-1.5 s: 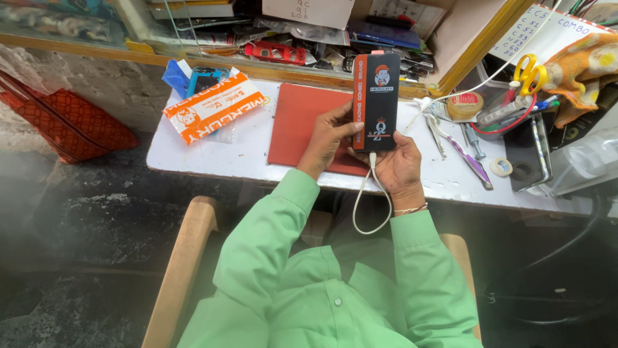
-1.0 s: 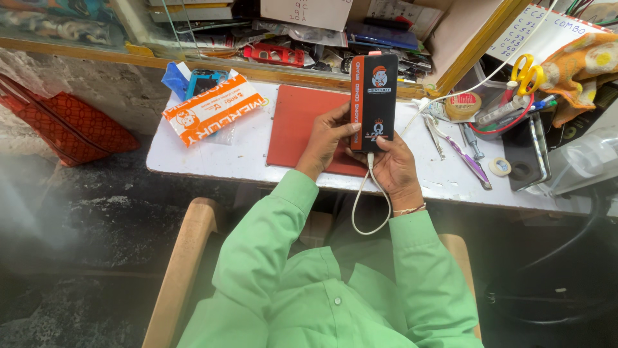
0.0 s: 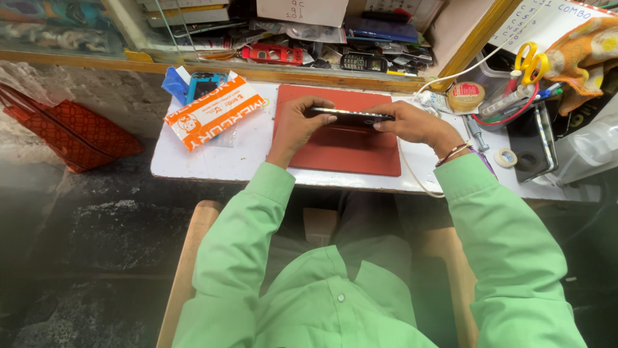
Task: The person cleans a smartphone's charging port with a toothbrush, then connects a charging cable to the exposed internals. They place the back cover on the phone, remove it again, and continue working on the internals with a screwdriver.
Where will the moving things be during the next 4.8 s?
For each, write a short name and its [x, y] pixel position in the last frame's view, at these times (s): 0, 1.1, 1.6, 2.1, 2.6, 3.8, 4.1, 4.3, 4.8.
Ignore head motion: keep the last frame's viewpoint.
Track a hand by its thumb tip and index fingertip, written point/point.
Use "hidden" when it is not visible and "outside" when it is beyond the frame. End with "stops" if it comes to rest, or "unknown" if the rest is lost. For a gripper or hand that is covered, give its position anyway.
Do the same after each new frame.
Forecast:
left hand: [338, 115]/[336, 103] [331, 123]/[328, 115] [329, 121]/[328, 112] [331, 122]/[328, 115] stops
right hand: [373, 128]/[359, 115] [351, 119]/[350, 115] [347, 117]/[347, 113] stops

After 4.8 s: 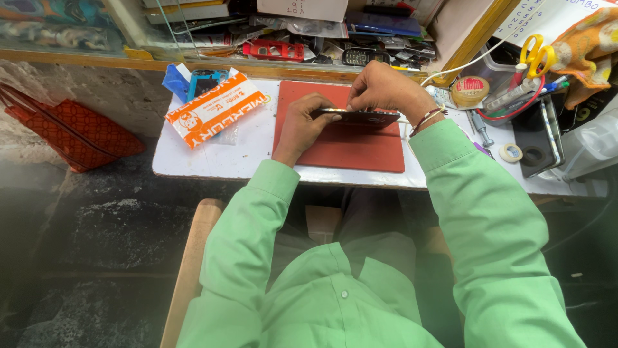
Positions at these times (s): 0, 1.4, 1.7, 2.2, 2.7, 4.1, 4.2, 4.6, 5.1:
black smartphone with printed screen film and plugged-in white cable: [354, 117] [359, 117] [368, 118] [374, 116] stops
left hand: [341, 115]/[336, 109] [343, 116]/[336, 109] [353, 115]/[347, 107] [354, 111]/[353, 102] [350, 108]/[350, 98] stops
right hand: [351, 109]/[351, 105] [377, 192]/[372, 186] [387, 259]/[383, 255] [379, 249]/[377, 246] stops

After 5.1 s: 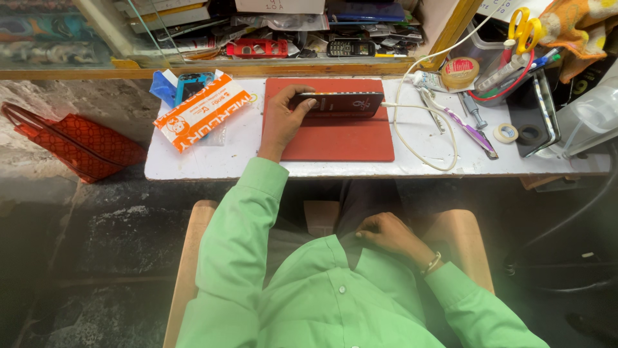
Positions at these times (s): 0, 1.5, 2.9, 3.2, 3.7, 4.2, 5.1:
black smartphone with printed screen film and plugged-in white cable: [340, 104] [338, 101] [343, 96] [344, 97] [340, 97] [346, 98] [357, 85]
left hand: [318, 97]/[316, 86] [316, 93]/[315, 83] [321, 87]/[319, 76] [322, 86]/[322, 74] [320, 87]/[320, 75] [324, 90]/[324, 79] [341, 71]/[340, 60]

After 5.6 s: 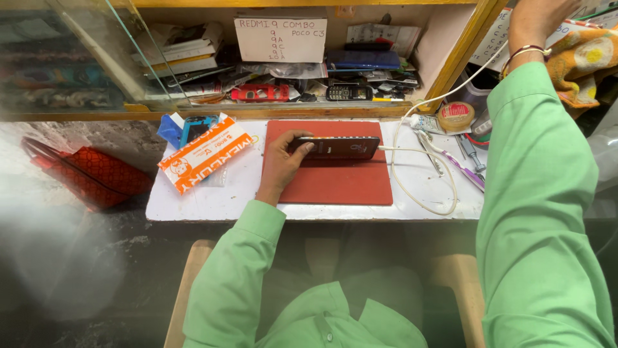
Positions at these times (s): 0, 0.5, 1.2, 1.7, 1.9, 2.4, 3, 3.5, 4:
black smartphone with printed screen film and plugged-in white cable: [336, 148] [334, 153] [332, 163] [329, 166] [330, 165] [327, 168] stops
left hand: [320, 134]/[320, 124] [314, 144]/[313, 134] [310, 156]/[309, 147] [307, 159]/[307, 149] [307, 158]/[307, 148] [306, 160]/[306, 151] [306, 159]/[305, 148] [301, 157]/[302, 145] [301, 156]/[303, 142]

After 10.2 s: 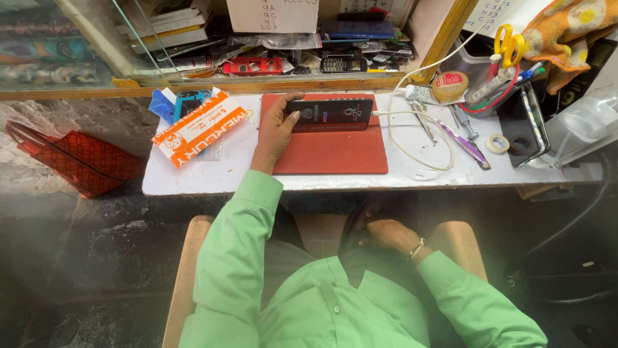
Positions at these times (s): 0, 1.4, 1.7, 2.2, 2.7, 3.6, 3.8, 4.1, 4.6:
black smartphone with printed screen film and plugged-in white cable: [329, 114] [329, 113] [329, 111] [329, 111] [326, 111] [314, 109] [316, 113] [318, 114] [401, 56]
left hand: [303, 108]/[308, 85] [303, 107]/[308, 86] [303, 106]/[307, 85] [302, 104]/[307, 83] [299, 104]/[304, 83] [291, 105]/[295, 81] [293, 108]/[297, 82] [294, 106]/[290, 73] [284, 98]/[274, 69]
right hand: [363, 245]/[360, 227] [362, 246]/[361, 228] [362, 245]/[361, 227] [362, 245]/[366, 231] [355, 248]/[359, 233] [343, 120]/[341, 101] [344, 124]/[341, 107] [343, 124]/[341, 110] [383, 90]/[388, 85]

